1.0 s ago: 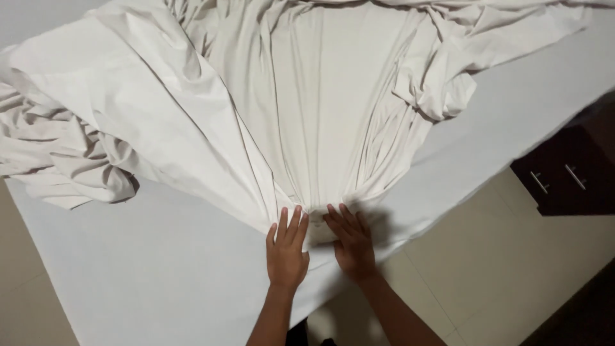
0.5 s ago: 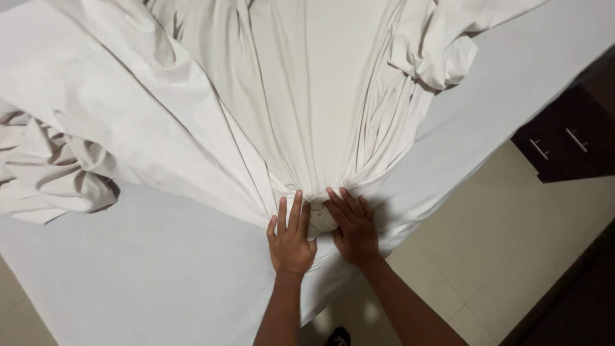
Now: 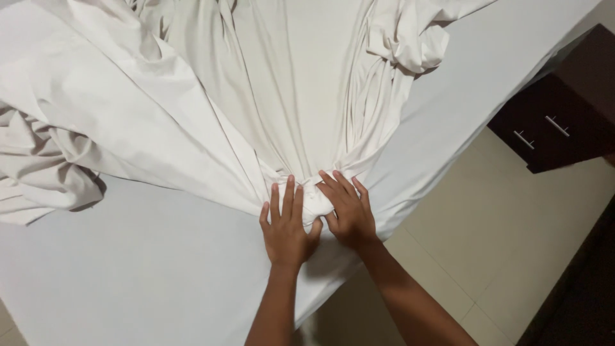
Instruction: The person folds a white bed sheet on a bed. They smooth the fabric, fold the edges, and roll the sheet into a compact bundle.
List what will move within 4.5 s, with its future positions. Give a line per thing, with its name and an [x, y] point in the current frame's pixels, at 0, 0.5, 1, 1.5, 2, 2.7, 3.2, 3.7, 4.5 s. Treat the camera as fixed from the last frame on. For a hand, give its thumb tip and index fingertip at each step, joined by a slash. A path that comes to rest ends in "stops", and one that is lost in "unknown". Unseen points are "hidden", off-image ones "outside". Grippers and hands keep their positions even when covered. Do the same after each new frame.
white bed sheet: [269, 77] [265, 107] [258, 147] [246, 158] [256, 151] [237, 179] [244, 154] [248, 163] [243, 168]
left hand: [316, 221]/[300, 188] [304, 220]/[297, 195] [299, 237]/[295, 215] [308, 253]/[298, 229] [304, 228]/[300, 206] [320, 261]/[321, 255] [306, 228]/[301, 227] [266, 260]/[266, 257] [243, 237]/[247, 225]
right hand: [327, 207]/[320, 185] [330, 213]/[316, 190] [331, 228]/[316, 207] [329, 235]/[317, 214] [329, 237]/[321, 216] [324, 247]/[311, 228] [316, 236]/[308, 219] [313, 233]/[303, 217] [277, 257]/[270, 228]

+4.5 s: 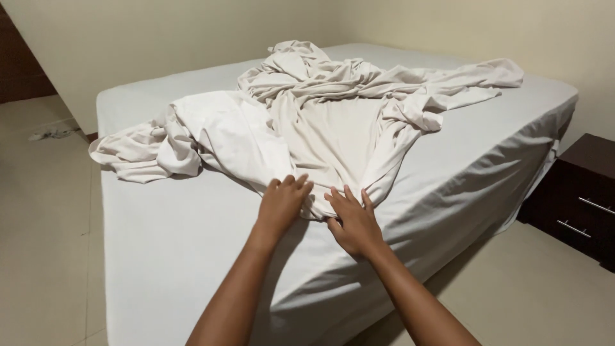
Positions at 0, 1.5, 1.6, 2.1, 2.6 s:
white bed sheet: [312, 128] [304, 127] [304, 127] [298, 138] [293, 142]
left hand: [304, 196]/[309, 184] [274, 195]/[281, 187] [278, 193]/[287, 182] [236, 233]/[241, 224] [239, 248]/[242, 248]
right hand: [332, 220]/[326, 194] [300, 229]/[298, 196] [301, 229]/[298, 197] [299, 232]/[294, 201] [280, 250]/[269, 204]

